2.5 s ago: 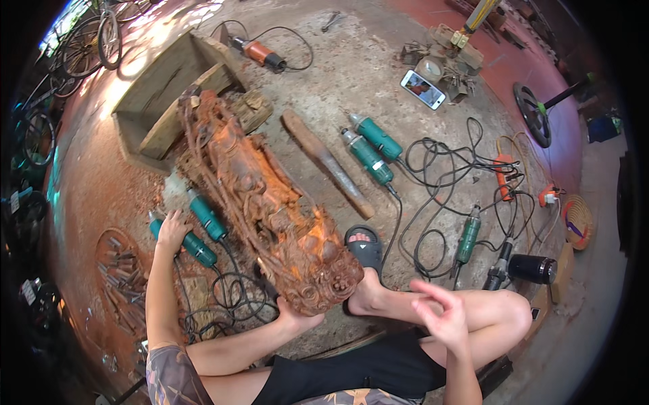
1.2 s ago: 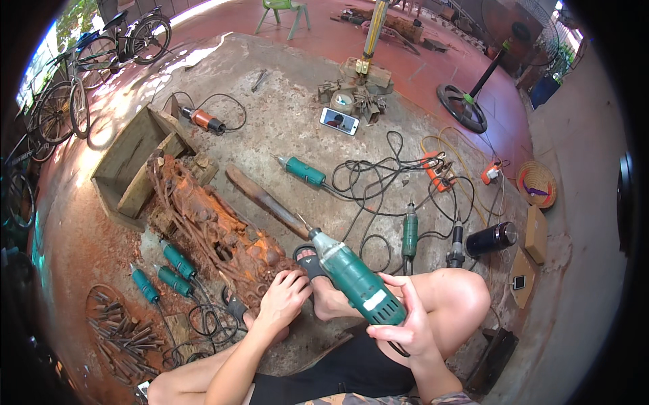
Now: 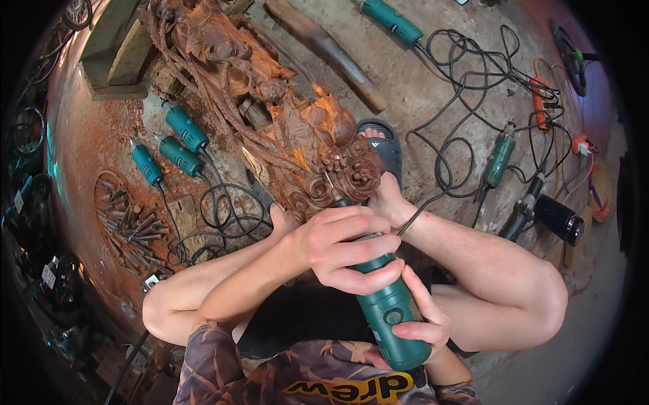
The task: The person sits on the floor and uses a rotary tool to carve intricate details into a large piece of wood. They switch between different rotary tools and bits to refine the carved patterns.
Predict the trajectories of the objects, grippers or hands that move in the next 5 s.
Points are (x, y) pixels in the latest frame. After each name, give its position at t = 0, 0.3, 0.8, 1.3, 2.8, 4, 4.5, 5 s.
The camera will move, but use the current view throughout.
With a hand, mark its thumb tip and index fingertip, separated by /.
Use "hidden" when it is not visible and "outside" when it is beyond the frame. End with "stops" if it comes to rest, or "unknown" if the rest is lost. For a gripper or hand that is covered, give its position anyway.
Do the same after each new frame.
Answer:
dark green rotary tool with white label: (383, 294) (385, 273) (386, 265) (387, 267) (422, 265) (447, 223) (445, 226) (437, 240)
left hand: (389, 254)/(398, 263) (379, 255)/(393, 249) (381, 250)/(394, 243) (381, 248)/(395, 244) (404, 251)/(426, 246) (392, 227)/(411, 225) (398, 229)/(417, 227) (403, 226)/(420, 228)
right hand: (366, 353)/(387, 334) (365, 340)/(383, 322) (369, 340)/(394, 314) (372, 342)/(385, 322) (413, 341)/(449, 294) (453, 293)/(488, 242) (457, 293)/(493, 243) (437, 314)/(472, 272)

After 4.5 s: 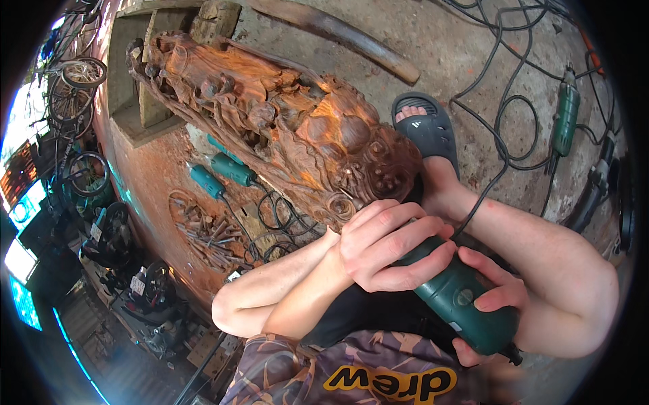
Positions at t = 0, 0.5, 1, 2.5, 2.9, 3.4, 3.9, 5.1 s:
dark green rotary tool with white label: (446, 283) (452, 286) (416, 302) (420, 296) (423, 294) (420, 301) (419, 302) (429, 294)
left hand: (438, 236)/(449, 245) (443, 234)/(453, 247) (424, 259)/(426, 269) (431, 242)/(427, 264) (430, 243)/(427, 262) (431, 243)/(426, 266) (433, 246)/(426, 267) (435, 240)/(439, 258)
right hand: (494, 320)/(543, 268) (474, 334)/(515, 298) (404, 348)/(422, 350) (404, 348)/(435, 339) (409, 349)/(444, 334) (400, 347)/(425, 345) (400, 346)/(428, 345) (418, 349)/(446, 333)

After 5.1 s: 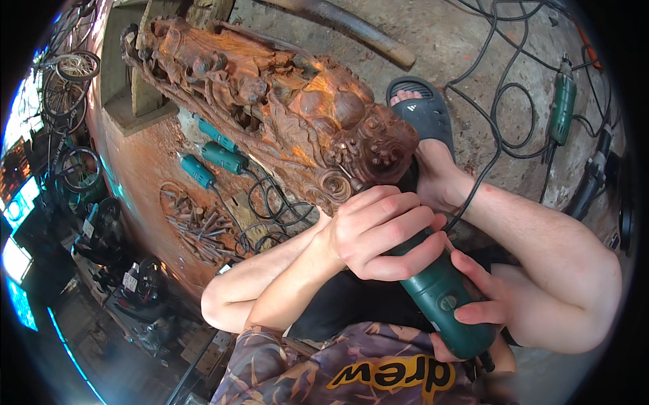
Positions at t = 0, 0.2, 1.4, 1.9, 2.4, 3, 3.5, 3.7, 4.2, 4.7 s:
dark green rotary tool with white label: (430, 279) (430, 280) (428, 280) (430, 280) (429, 283) (428, 277) (427, 315) (395, 329) (418, 318) outside
left hand: (434, 223)/(441, 238) (434, 223)/(441, 239) (436, 225)/(439, 238) (437, 225)/(440, 238) (440, 230)/(442, 242) (436, 222)/(441, 231) (434, 247)/(437, 273) (400, 254)/(399, 283) (403, 247)/(448, 242) (243, 185)/(225, 171)
right hand: (420, 340)/(450, 321) (421, 345)/(451, 319) (424, 347)/(444, 319) (424, 346)/(450, 318) (434, 335)/(465, 305) (421, 341)/(447, 318) (435, 354)/(435, 340) (447, 351)/(437, 326) (433, 317)/(440, 220) (369, 18)/outside

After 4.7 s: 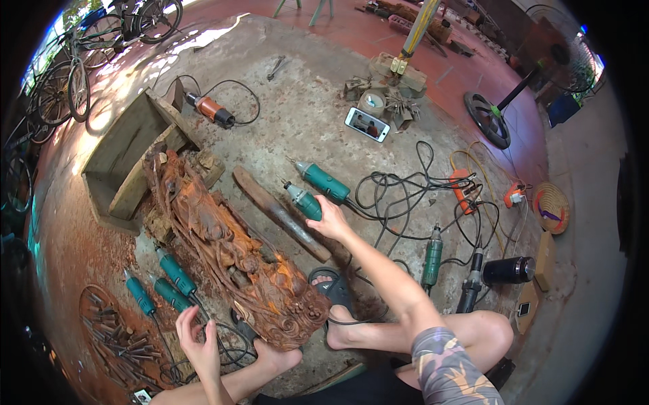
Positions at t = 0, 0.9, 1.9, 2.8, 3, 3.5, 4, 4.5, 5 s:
bright teal rotary tool: (140, 295) (140, 295) (137, 287) (272, 396) (412, 355) (524, 321) (428, 345) (356, 385) (346, 377)
left hand: (209, 320)/(197, 306) (194, 305)/(187, 295) (153, 293)/(146, 299) outside/(285, 366) (351, 394)/(345, 373) (168, 347)/(162, 344) (237, 360)/(232, 344) (348, 371)/(358, 366) (343, 363)/(348, 358)
right hand: (306, 222)/(313, 197) (417, 214)/(427, 199) (372, 303)/(372, 284) outside/(293, 368) outside/(405, 346) (530, 341)/(540, 288) (447, 387)/(442, 337) outside/(376, 390) outside/(366, 378)

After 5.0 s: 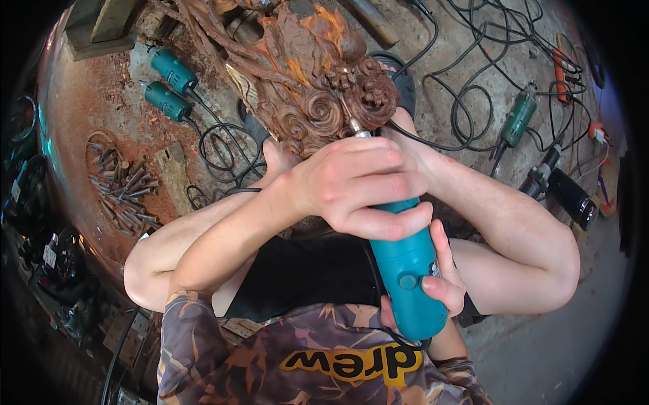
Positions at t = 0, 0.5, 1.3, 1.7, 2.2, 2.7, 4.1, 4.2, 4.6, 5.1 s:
bright teal rotary tool: (402, 243) (400, 236) (406, 230) (405, 232) (405, 234) (410, 247) (437, 222) stops
left hand: (399, 212)/(417, 206) (398, 200)/(416, 192) (401, 197)/(421, 184) (404, 198)/(422, 184) (405, 202)/(424, 188) (407, 214)/(424, 198) (417, 199)/(440, 178) (418, 199)/(441, 177) (420, 193)/(440, 174) (422, 199)/(441, 178)
right hand: (382, 298)/(433, 257) (391, 294)/(437, 226) (386, 292)/(423, 264) (382, 305)/(428, 268) (383, 305)/(431, 270) (379, 319)/(436, 282) (417, 300)/(464, 242) (423, 299)/(475, 237) (455, 296)/(517, 221) (455, 303)/(521, 226)

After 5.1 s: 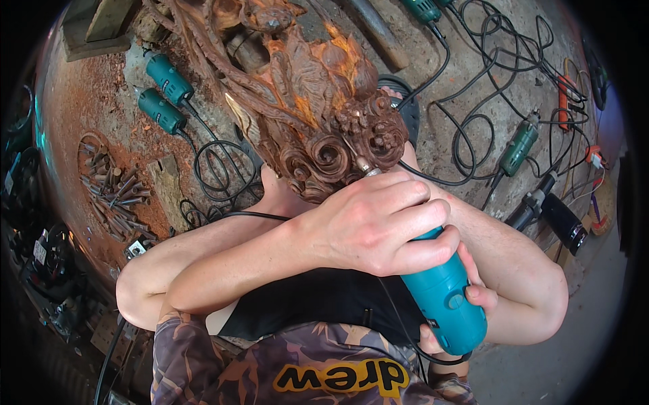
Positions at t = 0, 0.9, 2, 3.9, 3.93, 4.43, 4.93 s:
bright teal rotary tool: (436, 271) (436, 276) (456, 252) (332, 351) (329, 351) (289, 369) hidden
large carved wooden sculpture: (284, 68) (284, 68) (284, 68) (284, 68) (284, 68) (284, 68) (249, 26)
left hand: (420, 246)/(443, 232) (430, 247)/(453, 244) (441, 227)/(469, 226) (322, 301)/(348, 314) (317, 303)/(341, 317) (277, 322)/(266, 346) unknown
right hand: (442, 341)/(511, 279) (406, 327)/(462, 299) (438, 331)/(492, 280) (383, 387)/(370, 357) (381, 387)/(366, 357) (436, 281)/(446, 246) (323, 160)/(398, 93)

